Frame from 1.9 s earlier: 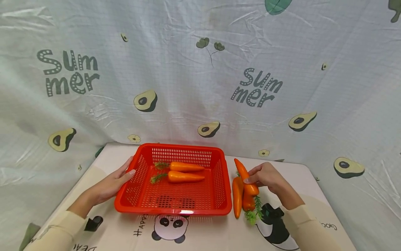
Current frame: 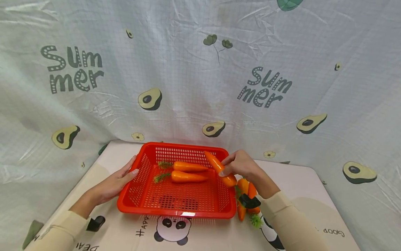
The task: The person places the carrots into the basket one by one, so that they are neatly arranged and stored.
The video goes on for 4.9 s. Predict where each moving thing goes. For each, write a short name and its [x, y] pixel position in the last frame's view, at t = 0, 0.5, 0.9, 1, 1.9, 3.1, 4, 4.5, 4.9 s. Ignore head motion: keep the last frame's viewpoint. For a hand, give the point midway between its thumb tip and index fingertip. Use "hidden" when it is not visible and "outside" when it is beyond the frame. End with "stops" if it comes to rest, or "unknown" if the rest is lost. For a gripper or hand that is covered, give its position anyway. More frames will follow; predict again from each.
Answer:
orange toy carrot with green leaves: [221, 170] [212, 170] [204, 169] [202, 169] [192, 171] [190, 176] [191, 179] stops
right hand: [217, 169] [209, 169] [201, 168] [200, 168] [190, 171] [190, 176] [190, 179] stops

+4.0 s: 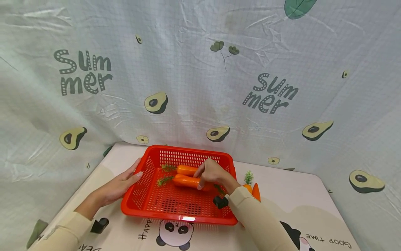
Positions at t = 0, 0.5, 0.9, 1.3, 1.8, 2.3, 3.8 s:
right hand: [193, 183] [193, 184] [192, 185] [192, 186] [192, 187] [192, 188] [246, 173]

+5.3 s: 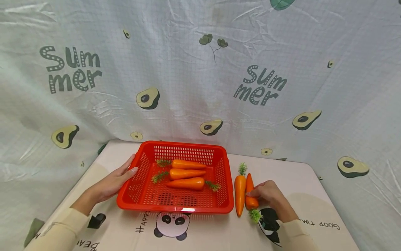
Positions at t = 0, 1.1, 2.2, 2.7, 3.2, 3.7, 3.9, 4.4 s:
orange toy carrot with green leaves: [251, 193] [249, 178] [224, 167] [211, 165] [198, 168] [192, 171] [189, 173] [186, 179]
right hand: [247, 193] [246, 177] [221, 167] [208, 166] [196, 169] [191, 173] [189, 176] [187, 181]

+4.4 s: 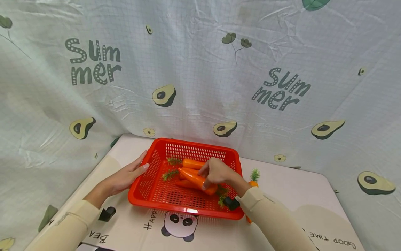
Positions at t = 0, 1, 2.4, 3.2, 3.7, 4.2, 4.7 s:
orange toy carrot with green leaves: [198, 181] [195, 188] [198, 193] stops
orange toy carrot with green leaves: [253, 185] [253, 185] [253, 185] [253, 185] [253, 185] [259, 200] [259, 201]
right hand: [197, 182] [194, 189] [200, 178] [234, 171] [251, 183] [252, 193] [248, 195]

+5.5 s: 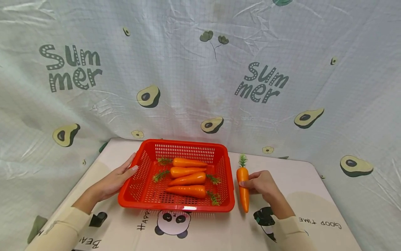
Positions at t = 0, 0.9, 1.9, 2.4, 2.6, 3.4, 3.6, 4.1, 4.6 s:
orange toy carrot with green leaves: [244, 188] [239, 182] [225, 177] [216, 178] [211, 178] [200, 182] [197, 184] [192, 188] [187, 192]
right hand: [240, 182] [234, 175] [222, 170] [213, 171] [208, 174] [195, 181] [192, 183] [186, 186] [181, 190]

